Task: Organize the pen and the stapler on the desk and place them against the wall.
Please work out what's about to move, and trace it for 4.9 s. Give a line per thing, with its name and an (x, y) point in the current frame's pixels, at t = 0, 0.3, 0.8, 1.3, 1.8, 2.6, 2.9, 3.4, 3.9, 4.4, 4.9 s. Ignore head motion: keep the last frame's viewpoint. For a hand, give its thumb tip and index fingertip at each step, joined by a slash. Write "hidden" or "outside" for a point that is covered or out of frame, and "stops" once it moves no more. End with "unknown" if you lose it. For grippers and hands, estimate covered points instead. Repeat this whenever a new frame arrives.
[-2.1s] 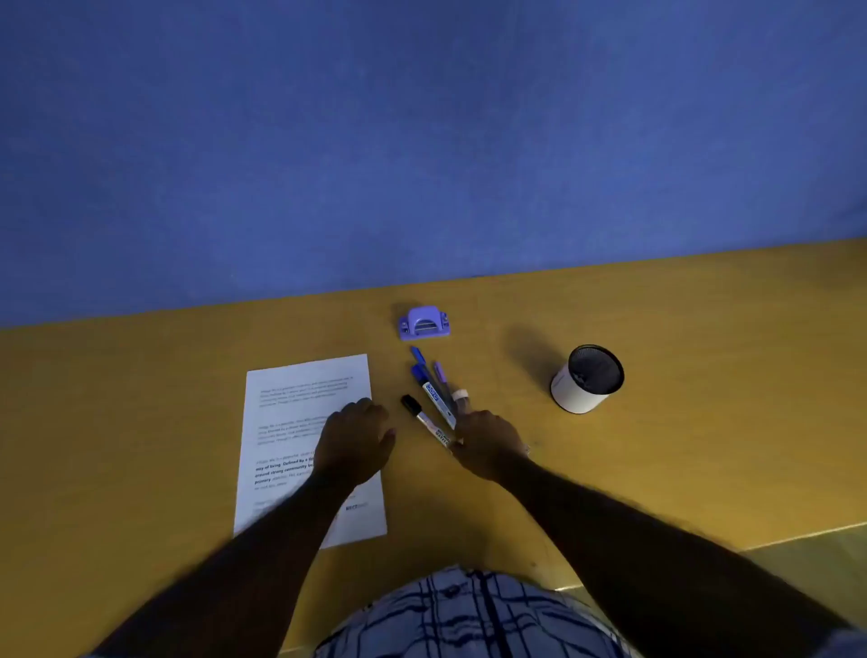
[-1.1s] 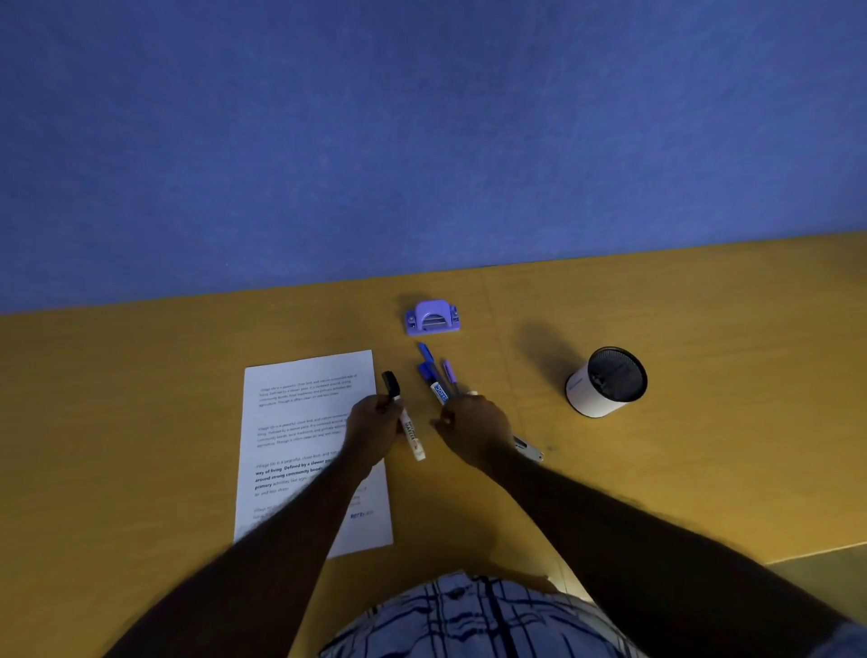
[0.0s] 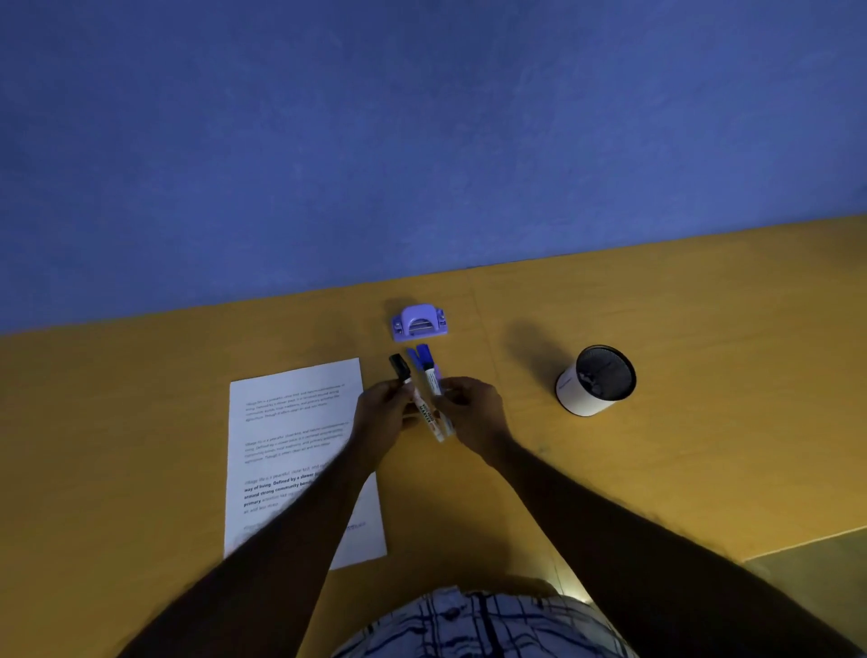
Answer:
black-capped white marker: (417, 396) (441, 384) (468, 352) (509, 298) (513, 290) stops
blue-capped white marker: (433, 384) (449, 379) (476, 353) (513, 294) (519, 285) (525, 283) stops
purple-capped pen: (443, 390) (443, 390) (443, 390) (443, 390) (443, 390) (443, 390) (443, 390) (443, 390) (445, 393) (443, 395) (401, 383)
left hand: (409, 385)/(419, 392) (433, 373)/(443, 372) (454, 356)/(458, 357) (464, 359)/(465, 352) (472, 356)/(473, 348) (463, 358)/(463, 349) (448, 363)/(448, 355) (416, 400)/(415, 389) (410, 417)/(407, 406) (421, 393)/(420, 387) (404, 380)/(407, 391)
right hand: (436, 398)/(437, 384) (450, 384)/(451, 385) (470, 370)/(480, 360) (512, 296)/(513, 302) (517, 287)/(520, 295) (516, 294)/(530, 284) (521, 287)/(531, 276) (471, 382)/(468, 382) (446, 375)/(455, 380) (430, 371)/(451, 374) (426, 359)/(431, 365)

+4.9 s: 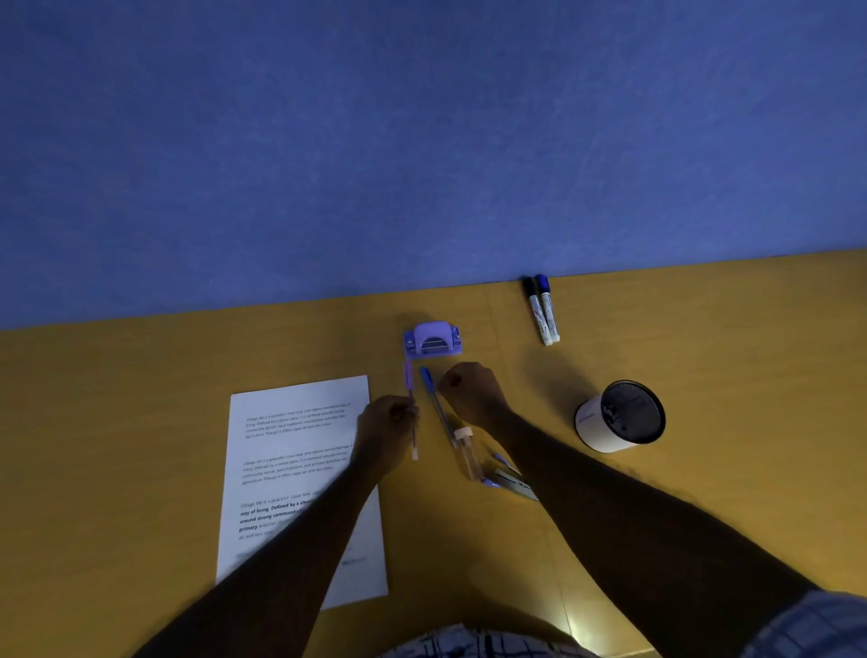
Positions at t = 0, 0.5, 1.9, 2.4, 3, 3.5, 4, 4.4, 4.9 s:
purple-capped pen: (412, 408) (401, 412) (567, 310) (557, 310) stops
blue-capped pen: (443, 412) (434, 394) (569, 306) (558, 310) stops
small clear bottle with white cap: (470, 453) (470, 453) (470, 453) (470, 453) (470, 453) (470, 453) (469, 449) (461, 419) (447, 419)
left hand: (415, 406)/(418, 418) (402, 408)/(406, 412) (478, 398)/(481, 384) (475, 397)/(478, 382) (451, 407)/(453, 393) (436, 436)/(434, 423) (435, 449)/(431, 435) (461, 435)/(449, 418) (455, 434)/(450, 416)
right hand: (440, 383)/(444, 389) (427, 384)/(435, 391) (562, 297)/(567, 304) (552, 299)/(566, 299) (558, 294)/(568, 300) (496, 371)/(506, 365) (456, 441)/(479, 424) (452, 414)/(460, 416) (487, 489)/(503, 438)

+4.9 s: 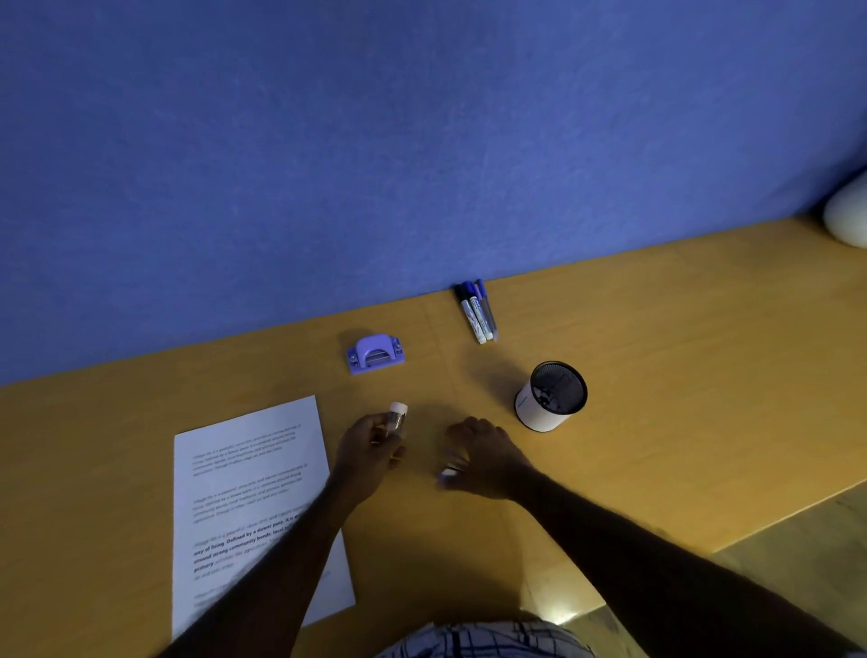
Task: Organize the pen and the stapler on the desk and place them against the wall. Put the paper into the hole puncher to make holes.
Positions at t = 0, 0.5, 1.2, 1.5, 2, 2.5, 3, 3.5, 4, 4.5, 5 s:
small clear bottle with white cap: (394, 422) (395, 418) (423, 389) (433, 378) (442, 363) (466, 322) (520, 306) stops
blue and metal stapler: (458, 469) (457, 440) (504, 297) (499, 301) stops
left hand: (402, 433)/(396, 418) (404, 430)/(398, 414) (430, 398)/(429, 383) (440, 388)/(437, 374) (449, 369)/(445, 359) (472, 336)/(458, 327) (453, 366)/(448, 355) (448, 369)/(444, 357) (437, 371)/(433, 360) (400, 416)/(390, 403) (333, 503)/(320, 481)
right hand: (440, 482)/(450, 433) (442, 443)/(457, 435) (497, 287)/(511, 296) (491, 288)/(505, 295) (504, 274)/(508, 282) (458, 320)/(464, 325) (515, 294)/(525, 301) (510, 294)/(519, 302) (513, 298)/(524, 310) (451, 354)/(460, 329) (384, 498)/(386, 463)

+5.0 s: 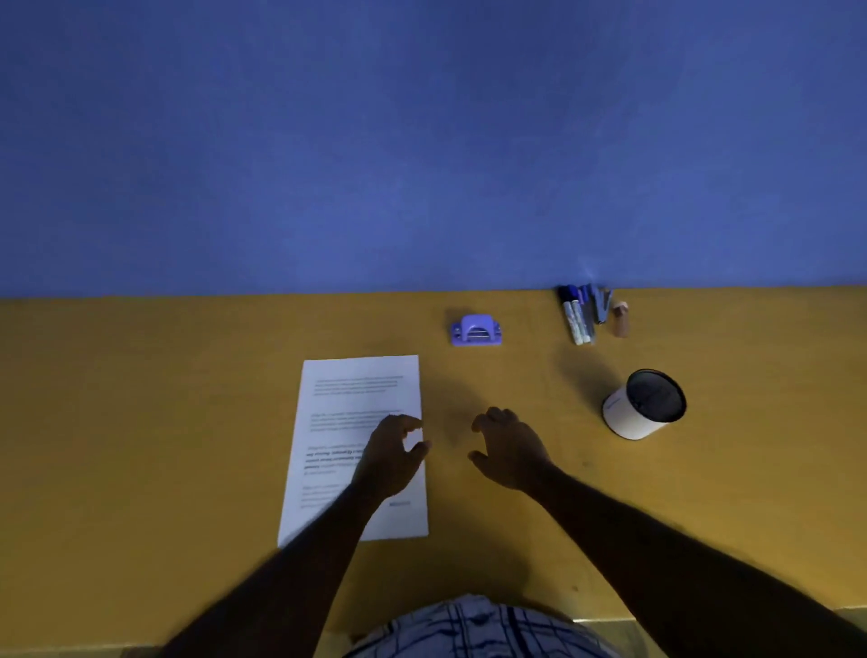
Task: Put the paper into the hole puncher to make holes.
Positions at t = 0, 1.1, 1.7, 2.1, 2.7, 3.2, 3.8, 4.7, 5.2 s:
printed white paper sheets: (356, 445) (377, 444) (376, 446) (372, 446) (426, 420) (462, 422) (457, 429) (472, 415) (473, 414)
left hand: (428, 442)/(418, 422) (341, 493)/(320, 436) (341, 493)/(318, 435) (339, 490)/(314, 432) (333, 465)/(345, 462) (408, 443)/(410, 431) (396, 417)/(406, 410) (415, 391)/(422, 385) (415, 389)/(421, 382)
right hand: (470, 453)/(475, 425) (399, 439)/(405, 439) (403, 429)/(424, 424) (412, 432)/(406, 427) (470, 440)/(467, 432) (493, 454)/(489, 444) (546, 399)/(542, 413) (557, 389)/(548, 393) (556, 388)/(548, 390)

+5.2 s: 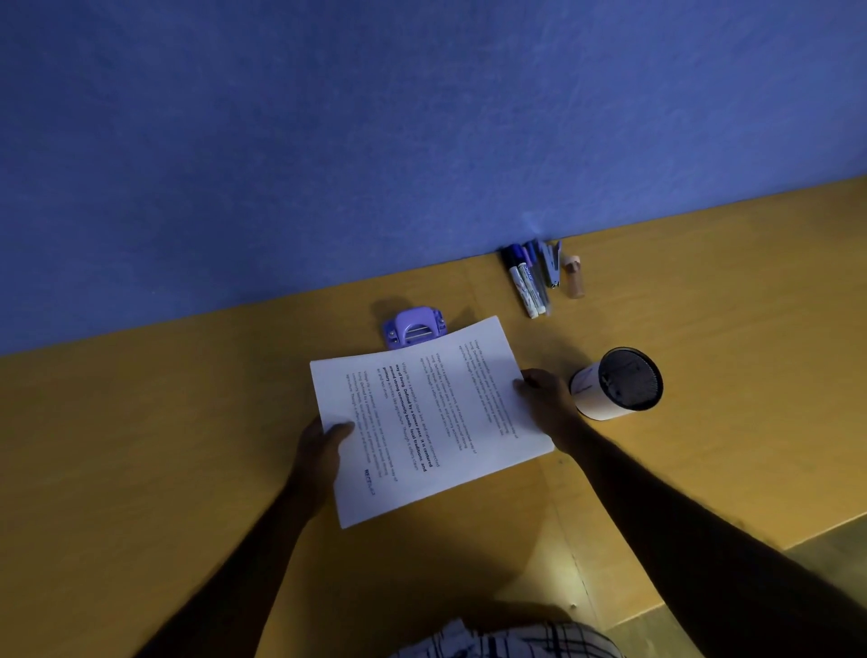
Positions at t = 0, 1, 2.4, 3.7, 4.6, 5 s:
printed white paper sheets: (427, 412) (422, 396) (419, 401) (419, 398) (415, 415) (417, 433)
left hand: (353, 426)/(359, 413) (348, 403)/(356, 391) (326, 410)/(329, 415) (324, 408)/(326, 408) (328, 431)/(331, 432) (332, 459)/(333, 458)
right hand: (517, 381)/(509, 385) (512, 365)/(502, 367) (406, 321)/(425, 311) (401, 319)/(429, 293) (478, 401)/(480, 391) (482, 446)/(494, 475)

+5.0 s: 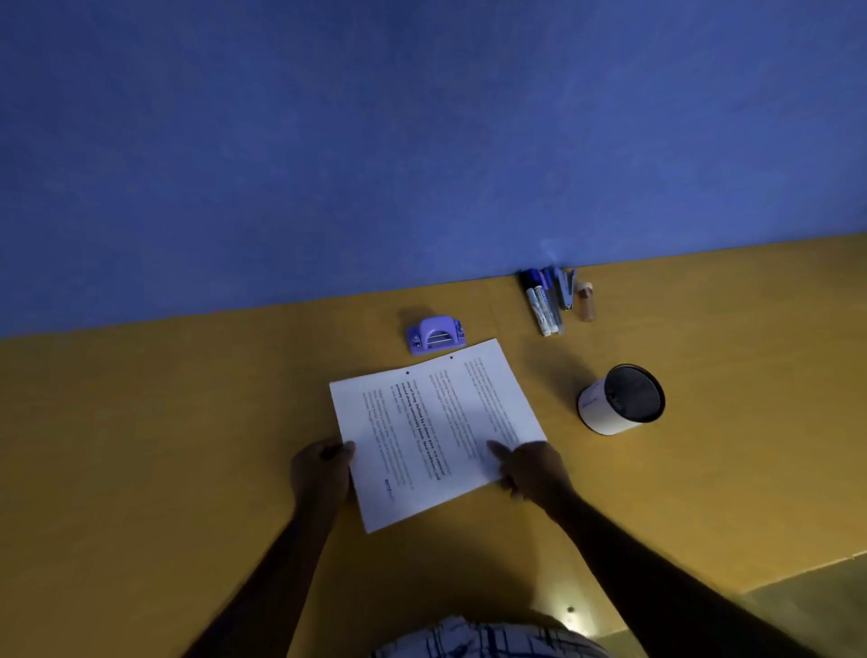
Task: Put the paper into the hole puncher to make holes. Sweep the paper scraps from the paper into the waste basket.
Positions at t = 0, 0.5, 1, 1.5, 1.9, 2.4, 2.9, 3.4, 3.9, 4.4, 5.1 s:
printed white paper sheets: (432, 429) (441, 439) (457, 454) (452, 466) (448, 403) (454, 404) (449, 444) (414, 379) (430, 355) (430, 354) (438, 422)
left hand: (353, 445)/(353, 445) (364, 469)/(367, 470) (377, 488)/(379, 483) (390, 464)/(397, 447) (384, 443)/(380, 418) (415, 434)/(398, 414) (407, 449)/(384, 422) (381, 418)/(349, 375) (308, 428)/(302, 389) (348, 425)/(335, 395) (373, 438)/(352, 412)
right hand: (491, 446)/(501, 475) (475, 483)/(469, 482) (495, 500)/(493, 483) (506, 492)/(503, 464) (512, 434)/(506, 398) (485, 424)/(495, 392) (489, 435)/(500, 405) (492, 452)/(496, 430) (524, 396)/(523, 361) (527, 384)/(529, 355) (507, 403)/(511, 381)

